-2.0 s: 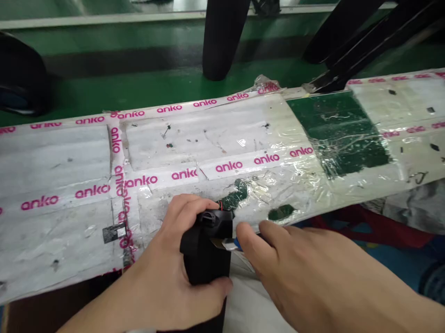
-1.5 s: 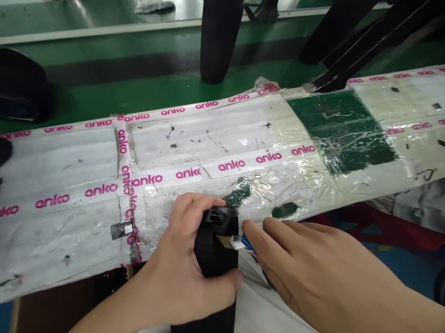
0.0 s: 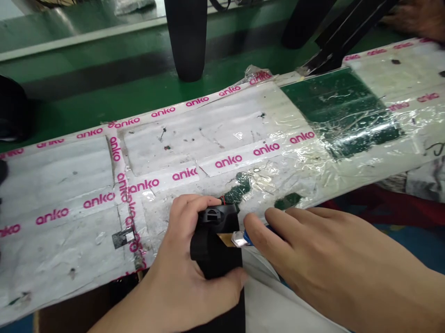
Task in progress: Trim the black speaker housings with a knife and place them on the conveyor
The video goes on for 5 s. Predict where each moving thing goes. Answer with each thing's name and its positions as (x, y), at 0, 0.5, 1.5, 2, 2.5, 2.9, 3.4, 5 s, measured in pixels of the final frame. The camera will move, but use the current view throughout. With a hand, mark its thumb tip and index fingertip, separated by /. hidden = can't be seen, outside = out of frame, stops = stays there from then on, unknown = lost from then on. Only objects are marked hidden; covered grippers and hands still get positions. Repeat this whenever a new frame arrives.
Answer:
black speaker housing: (218, 264) (218, 262) (222, 262) (229, 267) (215, 266) (214, 263) (214, 260) (207, 266)
blue utility knife: (248, 239) (248, 242) (238, 231) (256, 236) (277, 243) (263, 237) (266, 237) (269, 235)
left hand: (228, 262)/(224, 209) (226, 262)/(222, 209) (226, 256)/(225, 207) (232, 272)/(239, 216) (229, 274)/(231, 210) (229, 283)/(232, 209) (225, 280)/(235, 207) (218, 286)/(236, 207)
right hand: (286, 244)/(252, 232) (287, 252)/(252, 238) (275, 246)/(266, 251) unknown

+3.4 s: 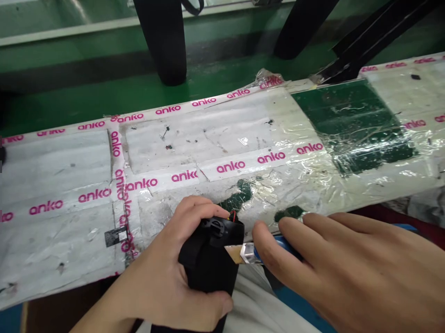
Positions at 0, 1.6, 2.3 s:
black speaker housing: (207, 272) (199, 278) (204, 272)
left hand: (217, 292)/(235, 219) (209, 299)/(236, 218) (202, 289)/(245, 211)
right hand: (301, 261)/(256, 239) (292, 241)/(257, 231) (302, 244)/(262, 237)

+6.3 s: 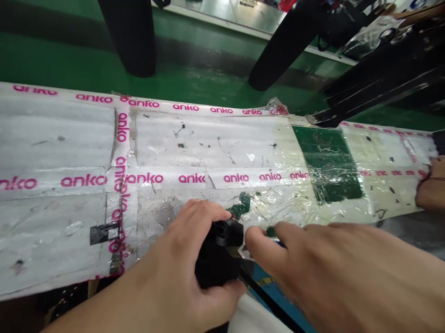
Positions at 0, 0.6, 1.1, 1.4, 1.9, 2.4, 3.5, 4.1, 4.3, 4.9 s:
black speaker housing: (214, 270) (207, 275) (209, 273) (215, 270) (212, 290) (202, 284) (176, 277) (176, 270) (176, 267) (175, 264)
blue utility knife: (252, 252) (255, 257) (253, 256) (252, 252) (251, 259) hidden (217, 257) (212, 248) (210, 246) (203, 231)
left hand: (226, 272)/(233, 225) (222, 273)/(227, 223) (221, 274)/(229, 224) (222, 267)/(233, 224) (230, 273)/(231, 228) (210, 270)/(208, 218) (180, 287)/(189, 211) (185, 288)/(188, 208) (183, 288)/(189, 206) (177, 277)/(181, 204)
right hand: (289, 266)/(271, 269) (295, 265)/(253, 245) (297, 269)/(259, 253) (295, 272)/(275, 269) (304, 284)/(282, 282) unknown

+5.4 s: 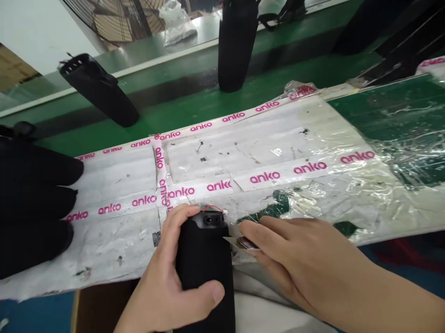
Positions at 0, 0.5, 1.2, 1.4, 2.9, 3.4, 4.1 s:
black speaker housing: (205, 271) (166, 272) (222, 273) (225, 272) (231, 270) (235, 269) (237, 265)
blue utility knife: (250, 245) (236, 244) (268, 253) (270, 256) (335, 247) (262, 243) (262, 241)
left hand: (218, 277)/(196, 210) (154, 261)/(154, 221) (235, 279)/(220, 216) (234, 277)/(224, 217) (233, 249)/(229, 214) (236, 255)/(234, 213) (238, 262)/(239, 213)
right hand: (254, 237)/(240, 236) (238, 239)/(226, 233) (270, 256)/(254, 236) (273, 252)/(255, 233) (335, 254)/(308, 246) (281, 242)/(263, 238) (298, 251)/(278, 249)

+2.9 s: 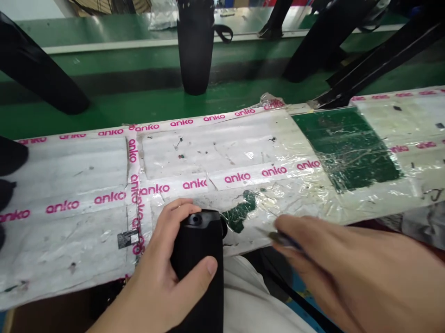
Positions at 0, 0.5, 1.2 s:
black speaker housing: (198, 268) (203, 266) (205, 262)
blue utility knife: (286, 240) (229, 240) (230, 237)
left hand: (203, 247)/(201, 212) (205, 253)/(206, 212) (207, 260)/(211, 212)
right hand: (286, 246)/(267, 240) (246, 238)/(231, 235) (259, 245)/(243, 244)

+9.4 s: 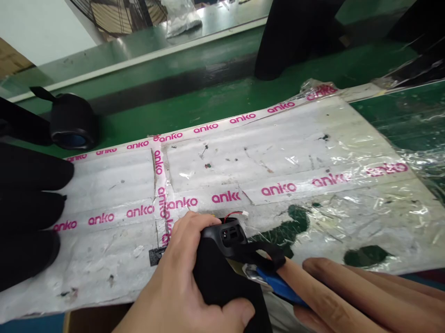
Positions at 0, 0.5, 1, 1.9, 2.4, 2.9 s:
black speaker housing: (226, 279) (221, 277) (220, 280) (198, 281) stops
blue utility knife: hidden hidden hidden (254, 261) (250, 261) (241, 270)
left hand: (236, 297)/(219, 226) (240, 317)/(225, 239) (235, 303)/(229, 229) (215, 314)/(212, 223) (208, 296)/(212, 228) (211, 288)/(209, 230)

